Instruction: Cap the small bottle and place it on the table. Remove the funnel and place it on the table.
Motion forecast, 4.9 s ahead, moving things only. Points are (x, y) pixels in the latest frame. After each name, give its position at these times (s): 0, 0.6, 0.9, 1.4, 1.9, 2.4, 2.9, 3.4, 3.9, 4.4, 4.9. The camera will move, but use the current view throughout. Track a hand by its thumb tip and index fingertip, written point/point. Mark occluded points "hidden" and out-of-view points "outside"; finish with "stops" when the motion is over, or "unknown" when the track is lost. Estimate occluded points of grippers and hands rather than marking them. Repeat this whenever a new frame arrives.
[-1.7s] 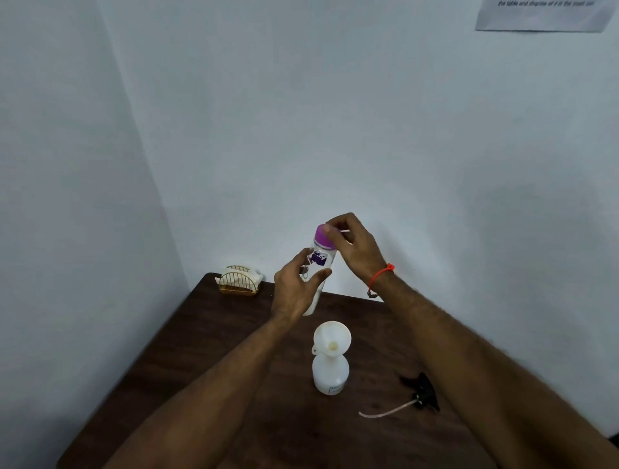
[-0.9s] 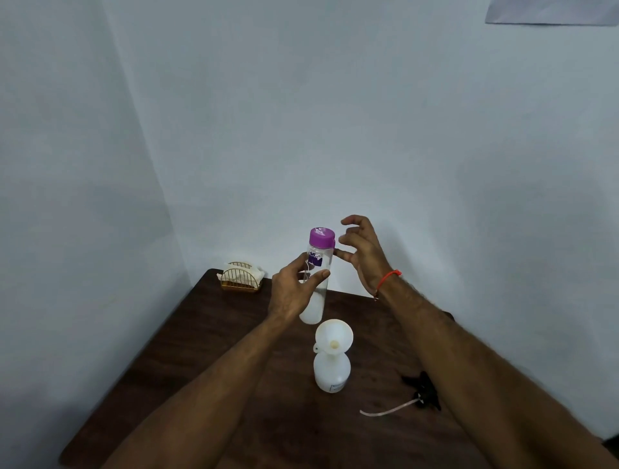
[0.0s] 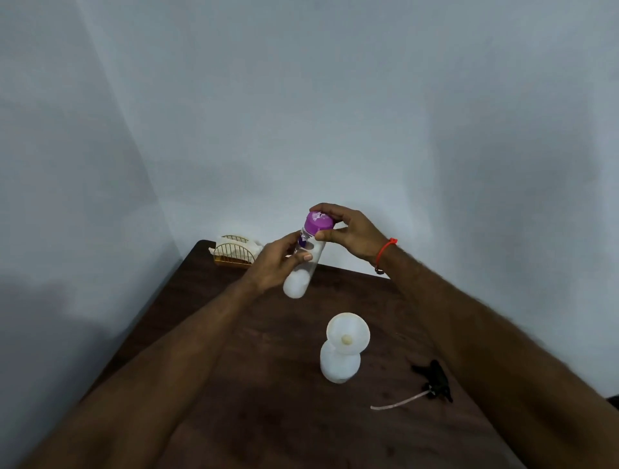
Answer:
small clear bottle with purple cap: (308, 254) (292, 243) stops
white plastic funnel: (347, 334) (347, 334) (347, 334) (347, 334) (347, 334) (347, 334) (350, 334) (348, 326) (361, 298) (345, 269) (333, 266)
left hand: (311, 251)/(311, 239) (286, 273)/(278, 255) (275, 307)/(274, 292) (275, 302)/(279, 294) (281, 305)/(284, 295) (289, 313)/(297, 303) (307, 342)/(311, 323) (304, 343)/(309, 325) (326, 359)/(325, 332) (349, 368)/(332, 342) (348, 359)/(332, 329)
right hand: (315, 235)/(313, 212) (290, 239)/(291, 216) (287, 239)/(289, 219) (285, 246)/(283, 215) (292, 244)/(295, 210) (317, 292)/(318, 290) (355, 320)/(347, 316) (358, 314)/(348, 310) (373, 290)/(365, 286) (358, 269)/(355, 263) (341, 270)/(340, 267)

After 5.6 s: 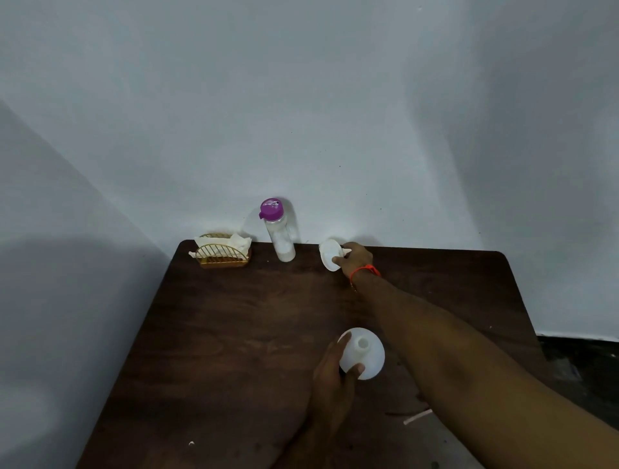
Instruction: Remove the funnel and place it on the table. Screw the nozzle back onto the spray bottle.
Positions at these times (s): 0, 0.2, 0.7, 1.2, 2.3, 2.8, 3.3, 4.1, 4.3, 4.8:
black spray nozzle with tube: hidden hidden hidden (489, 379) (500, 347) (481, 291) (392, 358) (401, 397) (395, 362) (406, 404)
right hand: (334, 261)/(343, 251) (339, 260)/(349, 248) (405, 298)/(404, 283) (495, 369)/(528, 354) (495, 349)/(505, 339) (477, 291)/(484, 262) (399, 348)/(388, 328) (399, 370)/(389, 347) (426, 362)/(414, 344) (416, 382)/(404, 367)

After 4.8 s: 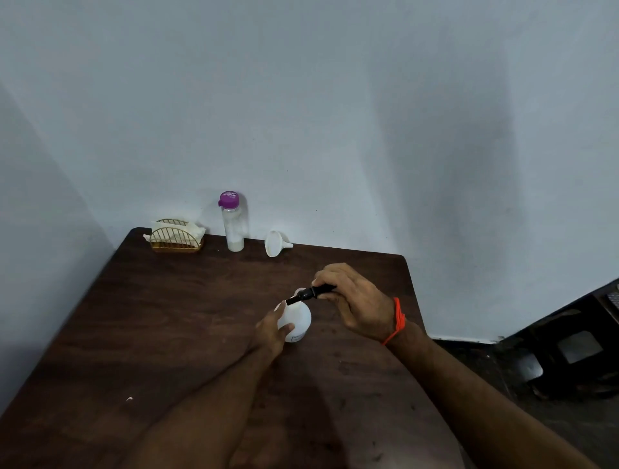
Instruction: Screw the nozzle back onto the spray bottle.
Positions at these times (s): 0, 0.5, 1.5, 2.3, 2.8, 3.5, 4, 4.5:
black spray nozzle with tube: (314, 292) (295, 281) (287, 289) (300, 289) (301, 288) (303, 291) (300, 291) (298, 290)
left hand: (293, 324)/(281, 304) (294, 323)/(281, 302) (302, 323)/(284, 302) (300, 325)/(286, 303) (302, 322)/(291, 308) (299, 321)/(292, 303) (290, 316)/(292, 311) (299, 320)/(290, 305)
right hand: (323, 289)/(316, 277) (299, 285)/(294, 270) (286, 298)/(288, 287) (290, 305)/(301, 300) (288, 303)/(298, 299) (292, 305)/(294, 294) (280, 299)/(297, 293) (291, 305)/(294, 296)

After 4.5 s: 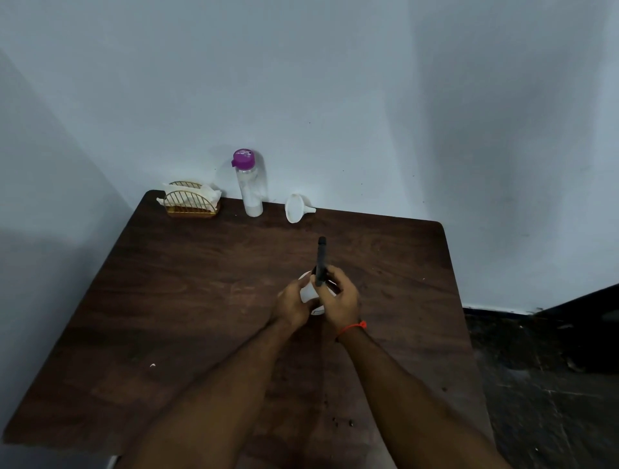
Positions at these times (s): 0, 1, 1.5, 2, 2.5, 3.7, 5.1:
black spray nozzle with tube: (321, 263) (331, 263) (331, 271) (321, 267) (321, 277) (305, 268) (320, 266)
left hand: (322, 295)/(313, 277) (333, 266)/(333, 257) (318, 267)/(326, 258) (314, 271)/(320, 258) (319, 291)/(314, 272) (317, 292)/(308, 279) (319, 292)/(313, 276)
right hand: (313, 280)/(316, 269) (312, 275)/(316, 266) (336, 306)/(329, 284) (321, 277)/(310, 254) (330, 275)/(321, 271) (310, 270)/(322, 263) (333, 262)/(330, 244)

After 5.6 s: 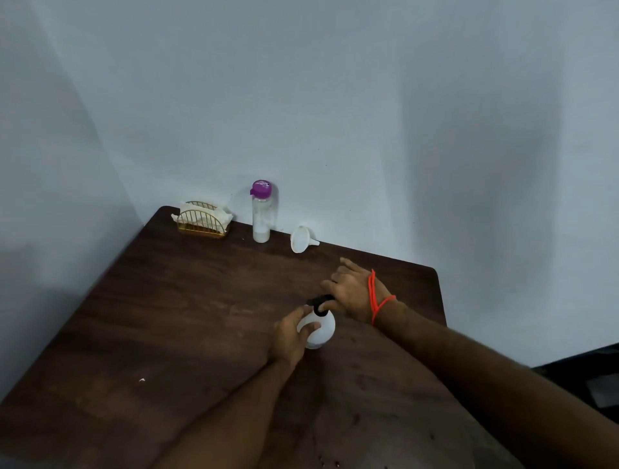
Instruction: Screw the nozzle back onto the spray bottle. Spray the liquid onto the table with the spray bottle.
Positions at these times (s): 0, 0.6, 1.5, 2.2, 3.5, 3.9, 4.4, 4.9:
white spray bottle: (317, 327) (316, 331) (363, 369) (381, 359) (433, 433) (432, 430) (442, 430) (421, 432)
black spray nozzle with tube: (324, 302) (317, 303) (367, 312) (389, 287) (384, 370) (387, 366) (402, 358) (379, 365)
left hand: (318, 321)/(313, 307) (312, 324)/(311, 316) (364, 345)/(364, 330) (388, 332)/(350, 308) (366, 419)/(358, 408) (355, 420)/(350, 409) (346, 416)/(341, 406) (348, 431)/(350, 452)
right hand: (321, 300)/(329, 286) (325, 297)/(308, 306) (348, 329)/(344, 310) (373, 306)/(365, 287) (370, 385)/(366, 375) (372, 382)/(369, 365) (386, 369)/(391, 361) (363, 377)/(355, 361)

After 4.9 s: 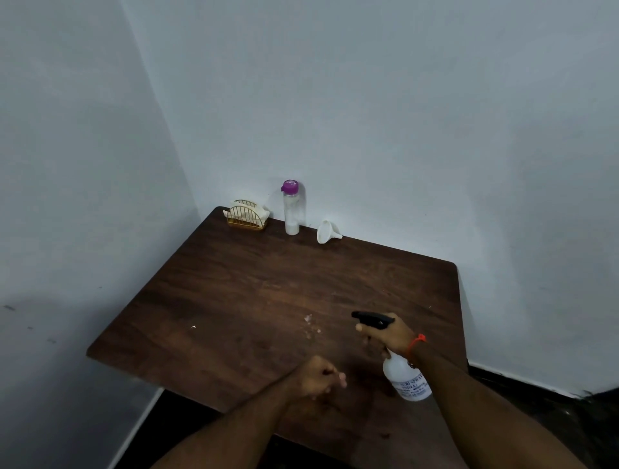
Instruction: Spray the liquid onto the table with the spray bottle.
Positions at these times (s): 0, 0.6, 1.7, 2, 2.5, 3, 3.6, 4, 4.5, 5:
white spray bottle: (406, 376) (423, 377) (413, 368) (397, 351) (377, 322) (366, 314) (366, 292) (362, 257) (374, 247) (375, 247)
black spray nozzle with tube: (373, 320) (380, 326) (384, 313) (386, 303) (385, 283) (374, 291) (374, 268) (371, 234) (383, 226) (382, 225)
left hand: (345, 373)/(345, 389) (340, 371)/(338, 387) (338, 373)/(336, 387) (333, 364)/(334, 374) (333, 344)/(336, 352) (335, 303)/(340, 300) (345, 275)/(349, 269) (334, 267)/(337, 259) (334, 255)/(338, 248) (347, 242)/(352, 236)
right hand: (358, 328)/(354, 317) (366, 334)/(368, 332) (367, 318)/(368, 313) (368, 307)/(368, 304) (364, 290)/(371, 282) (360, 310)/(365, 297) (365, 286)/(372, 277) (365, 249)/(372, 244) (377, 239)/(383, 233) (381, 241)/(386, 233)

